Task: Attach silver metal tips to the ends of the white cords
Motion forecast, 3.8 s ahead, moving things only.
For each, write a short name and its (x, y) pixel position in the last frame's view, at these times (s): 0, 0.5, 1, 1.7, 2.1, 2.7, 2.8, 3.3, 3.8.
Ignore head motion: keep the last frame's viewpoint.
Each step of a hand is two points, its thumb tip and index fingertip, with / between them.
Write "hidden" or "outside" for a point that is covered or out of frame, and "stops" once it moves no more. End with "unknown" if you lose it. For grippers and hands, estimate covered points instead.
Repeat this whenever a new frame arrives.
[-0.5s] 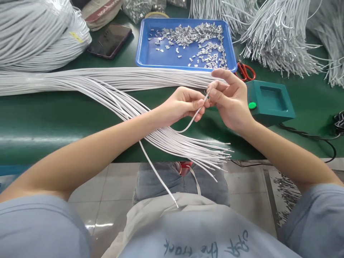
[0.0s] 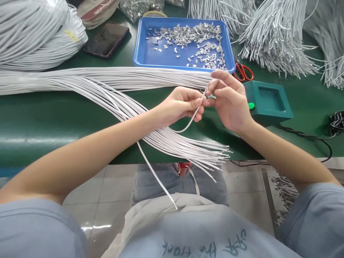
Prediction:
left hand: (211, 100)/(205, 108) (213, 101)/(205, 108) (211, 99)/(205, 107) (215, 104)/(204, 108) (215, 103)/(204, 106) (214, 110)/(204, 108) (214, 110)/(204, 109) (217, 112)/(204, 108) (215, 106)/(203, 107)
right hand: (210, 86)/(208, 79) (205, 92)/(207, 77) (207, 88)/(209, 80) (209, 90)/(206, 82) (204, 93)/(208, 82) (199, 95)/(206, 81) (199, 95)/(203, 83) (203, 94)/(205, 92) (202, 92)/(203, 96)

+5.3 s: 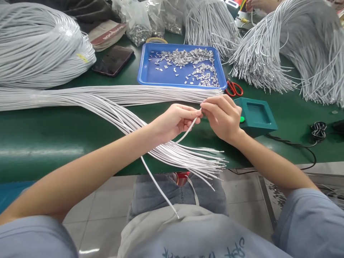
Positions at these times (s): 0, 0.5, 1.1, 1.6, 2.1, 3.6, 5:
white cord: (188, 131) (182, 137) (189, 132) (191, 133) (191, 132) (142, 104) (145, 105)
left hand: (208, 115)/(201, 120) (199, 112)/(200, 118) (196, 118)/(201, 108) (200, 119)/(200, 111) (201, 119)/(200, 110) (168, 104)/(168, 109) (173, 113)/(169, 107)
right hand: (204, 107)/(197, 111) (202, 114)/(205, 119) (221, 116)/(223, 113) (215, 115)/(219, 117) (211, 115)/(216, 115) (188, 153)/(185, 157) (187, 152)/(186, 155)

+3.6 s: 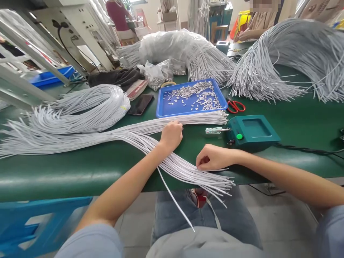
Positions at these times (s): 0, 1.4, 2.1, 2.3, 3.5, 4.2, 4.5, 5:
white cord: (161, 131) (163, 132) (183, 129) (190, 128) (197, 150) stops
left hand: (180, 128)/(181, 131) (185, 134)/(182, 130) (180, 129)/(180, 133) (189, 127)/(179, 135) (208, 138)/(204, 139) (209, 138)/(204, 138) (209, 140)/(206, 138) (211, 141)/(206, 138)
right hand: (200, 169)/(199, 173) (199, 168)/(199, 171) (200, 167)/(200, 172) (200, 167)/(199, 171) (204, 135)/(199, 126) (204, 133)/(205, 133) (206, 130)/(206, 127) (205, 134)/(206, 127)

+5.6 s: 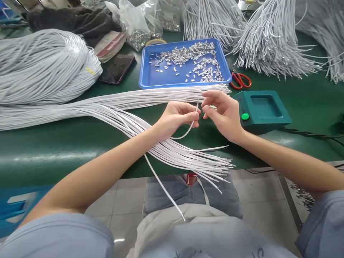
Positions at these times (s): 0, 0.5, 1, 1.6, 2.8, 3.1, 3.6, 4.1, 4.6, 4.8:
left hand: (204, 116)/(201, 115) (205, 116)/(202, 118) (202, 114)/(202, 116) (206, 115)/(205, 118) (207, 119)/(204, 119) (207, 116)/(203, 118) (209, 124)/(202, 120) (209, 125)/(200, 119) (202, 118)/(201, 124) (199, 116)/(200, 120)
right hand: (203, 107)/(201, 98) (201, 111)/(197, 102) (200, 111)/(201, 110) (206, 109)/(202, 102) (200, 109)/(201, 101) (207, 106)/(205, 99) (199, 112)/(206, 107) (201, 113)/(205, 112) (203, 114)/(210, 113) (202, 120)/(214, 112)

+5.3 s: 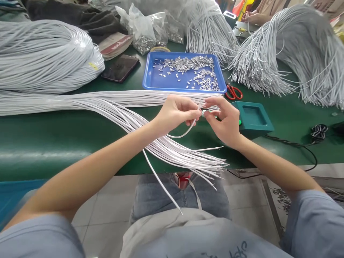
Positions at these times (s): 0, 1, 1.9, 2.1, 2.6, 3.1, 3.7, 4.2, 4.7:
white cord: (189, 130) (191, 127) (192, 133) (192, 133) (191, 134) (191, 135) (177, 115) (169, 100) hidden
left hand: (209, 115)/(200, 118) (200, 117)/(201, 121) (201, 120)/(202, 112) (201, 121)/(201, 112) (201, 121)/(200, 113) (203, 126)/(205, 112) (189, 114)/(182, 121) (172, 101)/(175, 103) (216, 157)/(214, 162)
right hand: (205, 113)/(204, 103) (198, 115)/(202, 119) (214, 118)/(217, 118) (213, 118)/(217, 119) (213, 108)/(218, 115) (226, 94)/(219, 102) (189, 140)/(190, 146) (187, 146)/(183, 151) (186, 136)/(182, 139)

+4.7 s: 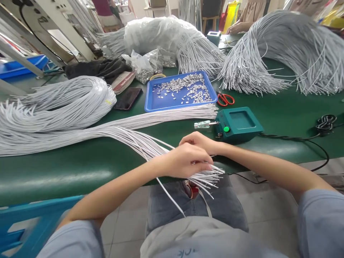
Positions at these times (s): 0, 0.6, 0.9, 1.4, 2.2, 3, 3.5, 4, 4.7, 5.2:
white cord: (207, 166) (184, 145) (185, 146) (185, 146) (186, 146) (189, 145) (188, 145) (187, 146) stops
left hand: (207, 164)/(208, 169) (195, 131)/(194, 129) (196, 131)/(193, 131) (197, 137)/(192, 133) (197, 135)/(195, 131) (199, 136)/(197, 132) (200, 136)/(196, 132) (198, 132)/(195, 130) (196, 130)/(197, 132) (195, 130)/(194, 134)
right hand: (184, 147)/(181, 151) (192, 125)/(190, 114) (192, 126)/(190, 115) (192, 124)/(192, 114) (193, 123)/(193, 113) (193, 124)/(197, 119) (192, 125)/(197, 120) (189, 125)/(200, 122) (193, 123)/(190, 115) (195, 121)/(189, 120)

